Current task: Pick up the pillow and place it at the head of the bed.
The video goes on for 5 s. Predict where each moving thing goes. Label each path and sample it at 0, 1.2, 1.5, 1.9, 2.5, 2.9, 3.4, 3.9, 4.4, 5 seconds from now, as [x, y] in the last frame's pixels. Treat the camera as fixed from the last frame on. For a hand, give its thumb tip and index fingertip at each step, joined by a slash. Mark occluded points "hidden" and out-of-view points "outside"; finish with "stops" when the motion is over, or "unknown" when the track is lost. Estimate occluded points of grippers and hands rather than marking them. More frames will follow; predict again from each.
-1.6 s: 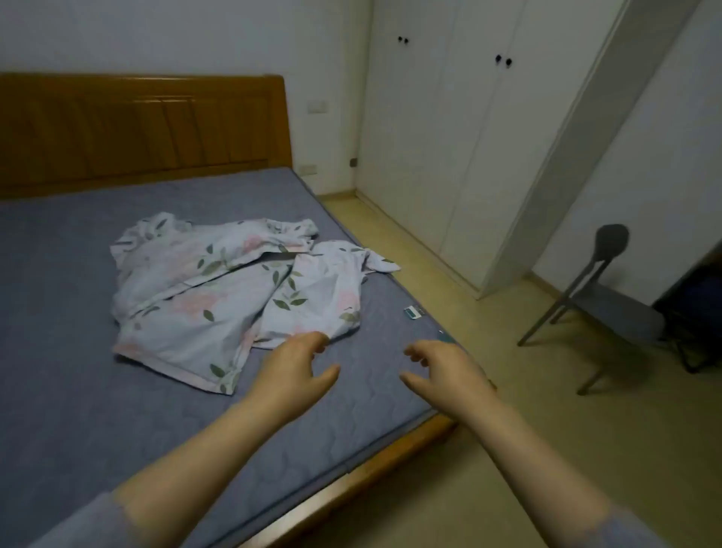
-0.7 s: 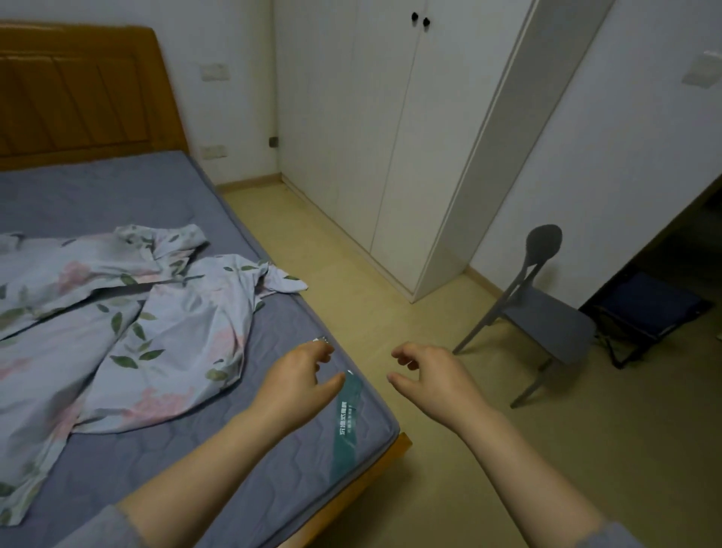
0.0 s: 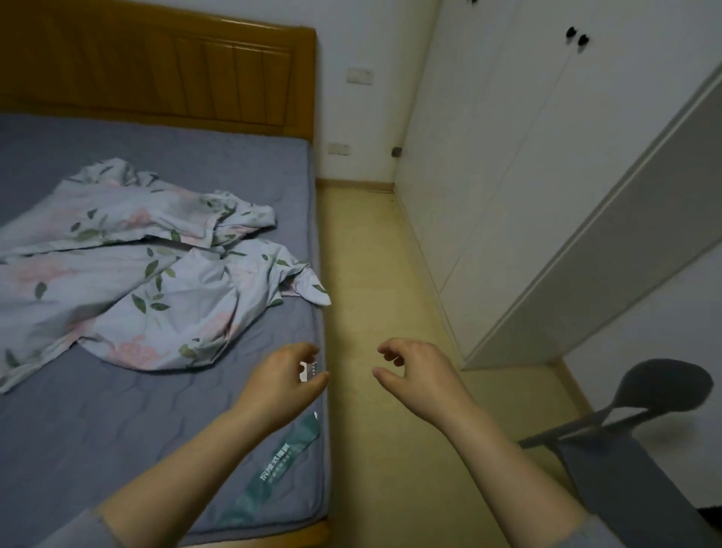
floral pillow: [135, 217] [135, 217] [135, 217] [135, 217] [135, 217] [135, 217] [147, 222] [184, 214] [207, 194] [229, 253]
left hand: [329, 368]/[320, 344] [326, 174]/[310, 173] [309, 157]/[292, 156] [278, 141]/[264, 142] [216, 153]/[202, 162] [171, 183]/[162, 203] [157, 196]/[156, 205] [182, 157]/[176, 163] [223, 115]/[208, 127] [295, 135]/[275, 167]
right hand: [373, 363]/[377, 344] [348, 159]/[341, 154] [326, 140]/[319, 137] [293, 121]/[286, 120] [231, 135]/[226, 138] [190, 169]/[186, 171] [166, 183]/[175, 192] [191, 156]/[194, 174] [208, 100]/[196, 103] [248, 124]/[231, 128]

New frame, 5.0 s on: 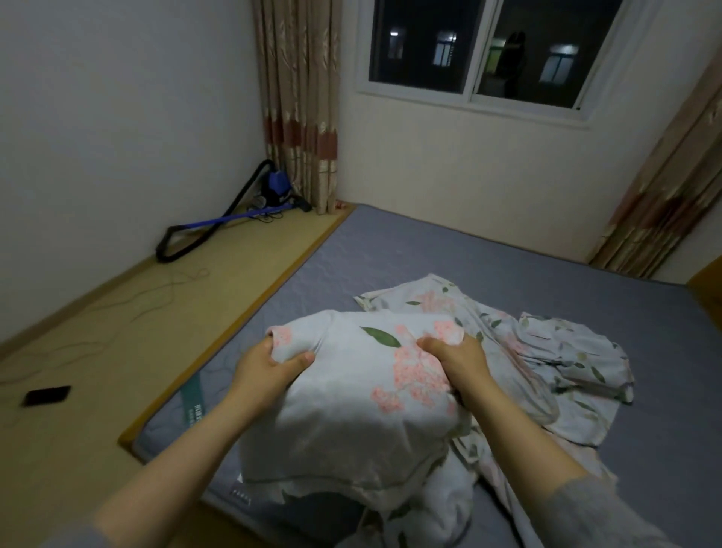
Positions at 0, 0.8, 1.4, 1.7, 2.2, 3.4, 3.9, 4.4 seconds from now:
floral pillow: [359, 384] [285, 367] [313, 277] [315, 302] stops
floral pillow: [457, 313] [457, 313] [457, 313] [457, 313] [457, 313] [457, 313] [456, 351] [463, 340]
left hand: [319, 351]/[300, 336] [212, 314]/[204, 306] [244, 216]/[235, 208] [253, 262]/[249, 252] [315, 304]/[316, 297] [410, 371]/[408, 367] [406, 379]/[404, 375] [408, 385]/[406, 382]
right hand: [422, 336]/[435, 329] [309, 299]/[331, 299] [317, 221]/[340, 223] [311, 279]/[334, 285] [380, 340]/[398, 348] [459, 383]/[456, 385] [454, 412]/[463, 430] [476, 395]/[477, 397]

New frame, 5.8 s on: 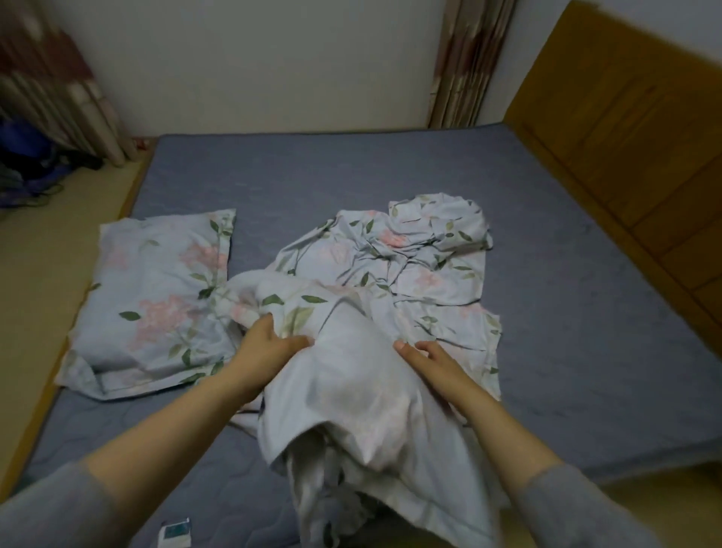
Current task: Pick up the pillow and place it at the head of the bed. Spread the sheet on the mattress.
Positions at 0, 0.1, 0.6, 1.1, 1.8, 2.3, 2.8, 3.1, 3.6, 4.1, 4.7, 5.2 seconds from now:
floral pillow: [355, 379] [331, 379] [263, 400] [204, 293] [149, 271] stops
floral bed sheet: [400, 277] [400, 277] [400, 277] [400, 277] [400, 277] [400, 277] [400, 277] [400, 277] [400, 277] [400, 277] [400, 277] [361, 330]
left hand: [311, 334]/[306, 318] [295, 330]/[288, 308] [129, 387]/[138, 357] outside [59, 340]/[60, 320] [245, 402]/[248, 375] [467, 491]/[456, 458] [470, 469]/[458, 439] [444, 412]/[435, 397] [483, 393]/[469, 383] [475, 417]/[465, 411] [463, 421]/[455, 414]
right hand: [397, 343]/[410, 346] [382, 336]/[388, 355] [280, 342]/[298, 321] [105, 207]/[151, 178] [165, 337]/[203, 317] [338, 419]/[358, 401] [547, 506]/[543, 487] [541, 495]/[537, 478] [508, 434]/[503, 427] [533, 390]/[535, 393] [503, 400]/[504, 407] [490, 402]/[489, 402]

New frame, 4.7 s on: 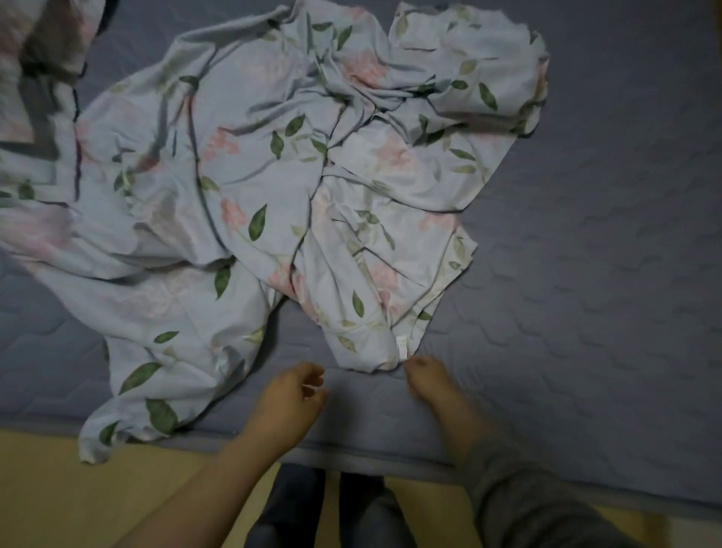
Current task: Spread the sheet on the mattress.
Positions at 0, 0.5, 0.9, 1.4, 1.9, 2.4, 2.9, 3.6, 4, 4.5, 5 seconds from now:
floral bed sheet: [265, 198] [267, 203] [251, 189] [276, 218] [265, 218] [245, 256] [187, 216] [182, 222] [176, 207] [168, 216] [148, 203]
left hand: [322, 386]/[320, 370] [301, 385]/[302, 369] [320, 385]/[318, 358] [453, 445]/[452, 363] [675, 274]/[550, 424] unknown
right hand: [406, 365]/[400, 375] [380, 364]/[383, 361] [517, 337]/[521, 354] unknown

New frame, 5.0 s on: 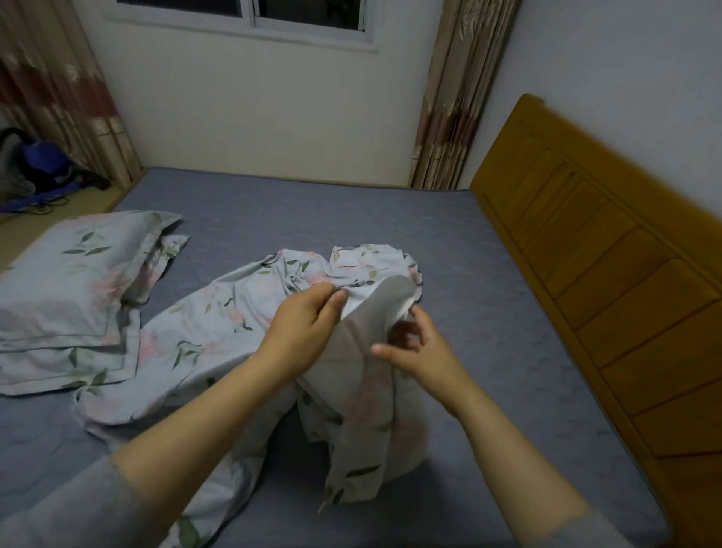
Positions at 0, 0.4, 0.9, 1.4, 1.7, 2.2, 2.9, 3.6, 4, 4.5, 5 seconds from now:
floral bed sheet: [248, 345] [259, 393] [242, 382] [274, 379] [356, 374] [441, 386] [478, 411] [420, 410] [445, 430] [598, 528] [635, 515]
left hand: [344, 291]/[329, 320] [321, 266]/[302, 295] [322, 272]/[298, 303] [339, 313]/[316, 323] [496, 373]/[482, 320] [601, 355]/[588, 378] [636, 417]/[620, 360] [601, 409]/[602, 408] [568, 425]/[569, 411] outside outside
right hand: [373, 345]/[397, 301] [359, 342]/[359, 348] [344, 335]/[364, 307] [508, 352]/[497, 360] [585, 339]/[557, 321] [646, 408]/[632, 411] outside [674, 417]/[640, 414] [712, 418]/[705, 395] outside outside

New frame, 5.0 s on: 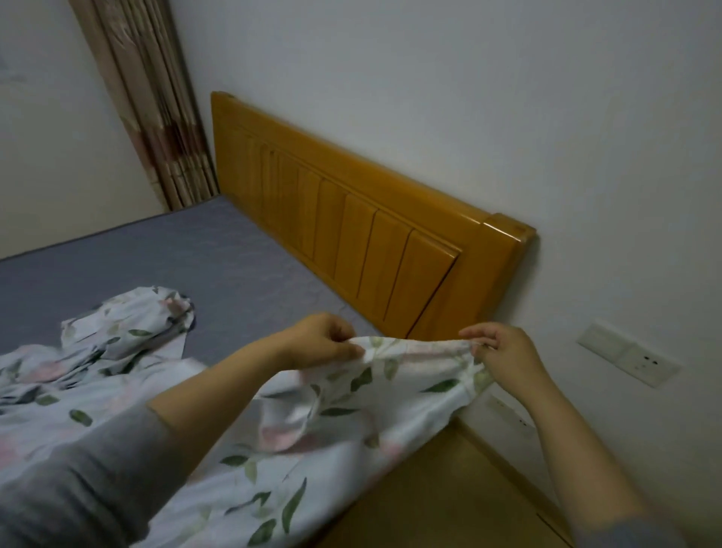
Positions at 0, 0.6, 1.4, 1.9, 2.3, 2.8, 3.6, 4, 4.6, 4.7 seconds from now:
floral bed sheet: [237, 435] [161, 475] [210, 458] [216, 453] [220, 457] [238, 428] [224, 446] [214, 446] [220, 454] [221, 447]
left hand: [363, 348]/[354, 357] [304, 335]/[305, 332] [340, 359]/[327, 381] [353, 369]/[335, 390] [334, 379]/[334, 380] [352, 314]/[351, 314] [354, 337]/[353, 338] [331, 364]/[324, 369] [313, 393]/[317, 400] [319, 347]/[315, 356]
right hand: [472, 346]/[458, 336] [333, 339]/[331, 348] [414, 347]/[408, 352] [408, 346]/[402, 354] [409, 348]/[403, 354] [455, 354]/[450, 365] [372, 345]/[373, 356] [425, 349]/[429, 365] [440, 355]/[441, 372] [442, 364]/[443, 381]

